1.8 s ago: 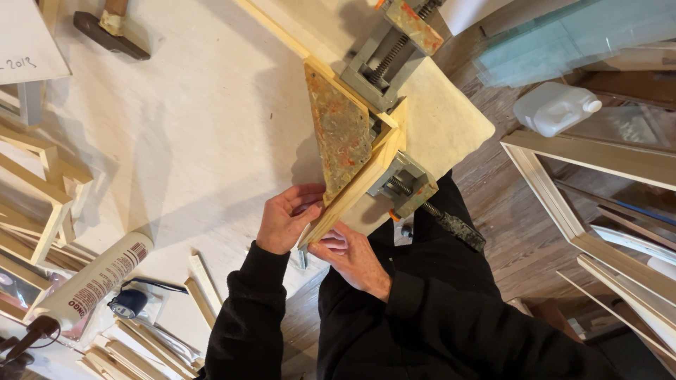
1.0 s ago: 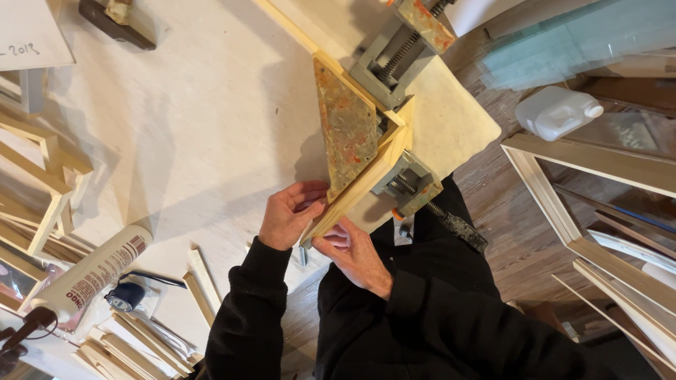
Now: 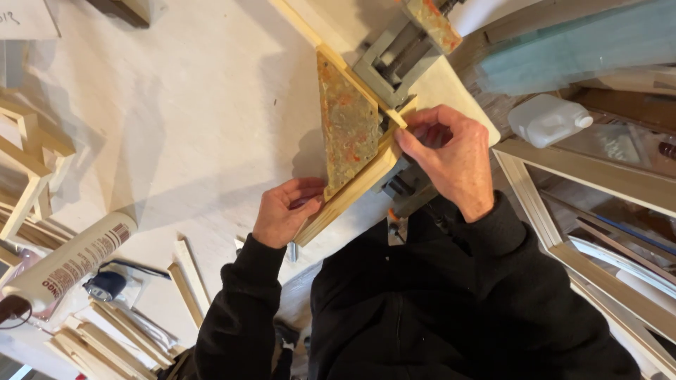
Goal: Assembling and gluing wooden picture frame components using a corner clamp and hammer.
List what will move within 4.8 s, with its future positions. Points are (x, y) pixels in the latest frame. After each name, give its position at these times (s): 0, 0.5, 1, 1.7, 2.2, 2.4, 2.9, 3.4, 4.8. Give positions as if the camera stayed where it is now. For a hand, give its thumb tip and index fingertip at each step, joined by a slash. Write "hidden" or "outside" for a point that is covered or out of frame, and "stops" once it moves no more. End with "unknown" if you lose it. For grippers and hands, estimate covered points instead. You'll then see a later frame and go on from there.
grooved wooden molding strip: (350, 191) (350, 188) (352, 184) (345, 188) (352, 184) (353, 183) (353, 186) (354, 189) (372, 209)
metal corner clamp with screw handles: (396, 106) (396, 106) (396, 106) (396, 106) (396, 106) (396, 106) (398, 107) (400, 111) (465, 118)
left hand: (319, 202)/(321, 183) (317, 201)/(319, 181) (317, 199)/(320, 180) (321, 194)/(322, 176) (318, 196)/(321, 179) (320, 195)/(322, 177) (319, 200)/(321, 181) (319, 203)/(321, 183) (522, 234)/(519, 224)
right hand: (401, 133)/(411, 124) (405, 124)/(412, 119) (486, 194)/(485, 181) (402, 117)/(420, 119) (460, 141)/(481, 141) (471, 218)/(473, 197) (458, 228)/(450, 227) (463, 223)/(443, 247) (566, 15)/outside

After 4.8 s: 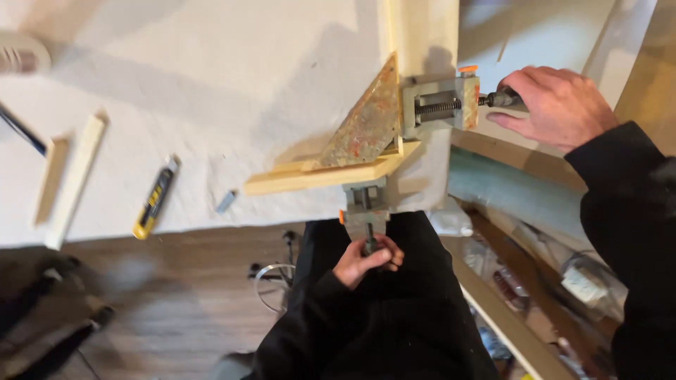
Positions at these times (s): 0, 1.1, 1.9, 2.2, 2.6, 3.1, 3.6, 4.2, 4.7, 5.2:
strip of metal brad nails: (226, 201) (226, 201) (268, 203) (280, 271) (288, 287) (263, 299) (249, 315) (267, 309) (252, 311) (258, 318)
metal corner clamp with screw handles: (407, 142) (411, 104) (440, 65) stops
left hand: (387, 252)/(387, 245) (394, 205)/(391, 220) (275, 203)/(267, 195) (296, 268)/(297, 254) (298, 287)/(303, 278) (273, 299)/(277, 289) (266, 308)/(273, 299) (277, 309)/(281, 303) (261, 313)/(266, 302) (274, 314)/(280, 305)
right hand: (495, 118)/(506, 85) (486, 79)/(495, 70) (325, 222)/(309, 209) (304, 259)/(281, 254) (312, 278)/(301, 270) (309, 275)/(308, 275) (272, 306)/(255, 303) (287, 295)/(279, 290) (302, 277)/(305, 277) (282, 308)/(262, 305)

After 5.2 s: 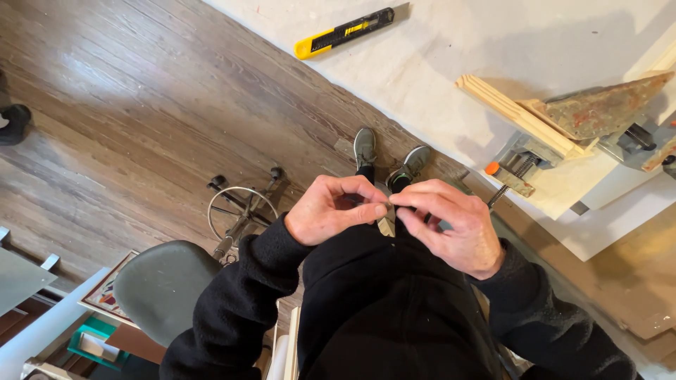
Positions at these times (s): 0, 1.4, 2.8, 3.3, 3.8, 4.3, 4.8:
wooden-handled hammer: hidden hidden hidden hidden hidden (641, 242) (604, 239)
strip of metal brad nails: (383, 204) (421, 114) (399, 91) stops
left hand: (378, 212)/(383, 208) (430, 118)/(430, 108) (596, 186)/(608, 179) (602, 178)/(612, 173) (595, 183)/(602, 178) (585, 190)/(589, 188) (585, 188)/(583, 189)
right hand: (401, 213)/(396, 197) (545, 232)/(535, 229) (622, 186)/(625, 177) unknown

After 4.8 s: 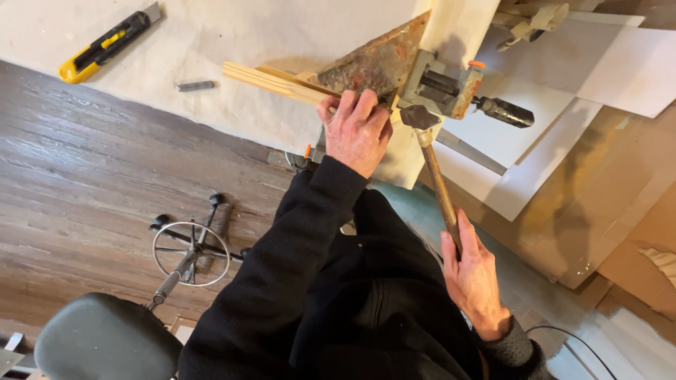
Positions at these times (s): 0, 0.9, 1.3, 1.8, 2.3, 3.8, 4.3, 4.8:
wooden-handled hammer: (432, 164) (424, 162) (427, 159) (441, 165) (460, 161) (472, 166) (421, 143) (480, 127)
left hand: (386, 119)/(380, 121) (387, 122)/(380, 119) (386, 119)/(380, 117) (384, 116)/(380, 115) (382, 118)/(375, 41) (385, 110)/(375, 38) (378, 111)/(377, 37) (382, 119)/(382, 44)
right hand: (445, 233)/(458, 205) (439, 229)/(453, 204) (438, 226)/(451, 201) (448, 232)/(460, 207) (448, 232)/(463, 207) (447, 219)/(458, 202) (437, 213)/(446, 195) (482, 192)/(494, 171)

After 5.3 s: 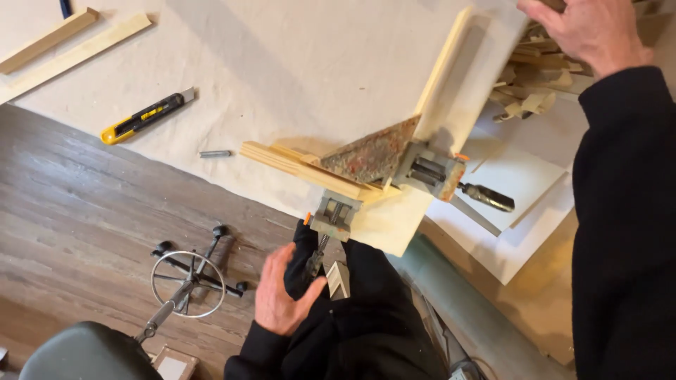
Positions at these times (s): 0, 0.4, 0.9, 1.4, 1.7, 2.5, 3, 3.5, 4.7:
L-shaped wooden frame piece: (430, 95) (430, 95) (430, 95) (430, 95) (430, 95) (430, 95) (430, 95) (430, 95) (383, 118)
metal corner clamp with screw handles: (389, 186) (393, 186) (384, 194) (383, 201) (381, 197) (385, 196) (380, 196) (318, 168) (318, 168)
left hand: (322, 276)/(294, 243) (336, 259)/(321, 258) (326, 260)/(315, 273) (326, 280)/(313, 278) (315, 278)/(302, 270) (318, 278)/(305, 268) (294, 265)/(317, 279) (353, 206)/(302, 168) (315, 156)/(299, 120)
right hand: (525, 15)/outside (524, 95)/(524, 89) (456, 208)/(468, 207) (493, 196)/(482, 211) (494, 194)/(486, 221) (507, 190)/(486, 211) (482, 206)/(500, 197) (486, 208)/(520, 187) (408, 87)/(389, 81)

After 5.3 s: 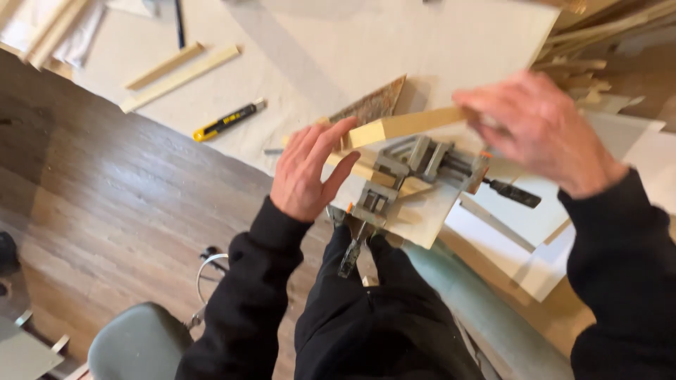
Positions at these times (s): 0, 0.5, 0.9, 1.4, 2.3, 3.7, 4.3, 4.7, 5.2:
yellow and black utility knife: (228, 120) (228, 120) (228, 120) (228, 120) (228, 120) (431, 257) (506, 323) (487, 285) (468, 272)
L-shaped wooden frame piece: (396, 126) (384, 243) (379, 356) outside (163, 162) (272, 90) (252, 86) (277, 70) (277, 70)
grooved wooden molding strip: (357, 169) (357, 169) (357, 169) (357, 169) (357, 169) (357, 169) (357, 169) (357, 169) (399, 176)
left hand: (357, 159)/(354, 120) (346, 260)/(348, 226) (342, 340)/(349, 324) (345, 355)/(352, 350) (126, 242)/(93, 223) (245, 160)/(237, 148) (241, 178)/(214, 151) (388, 223)/(403, 200) (427, 215)/(449, 197)
right hand: (470, 131)/(461, 105) (435, 268)/(427, 210) (390, 324)/(387, 280) (420, 374)/(437, 327) (410, 279)/(427, 278) (397, 235)/(414, 241) (473, 298)/(497, 301) (487, 256)/(503, 249) (470, 239)/(483, 224)

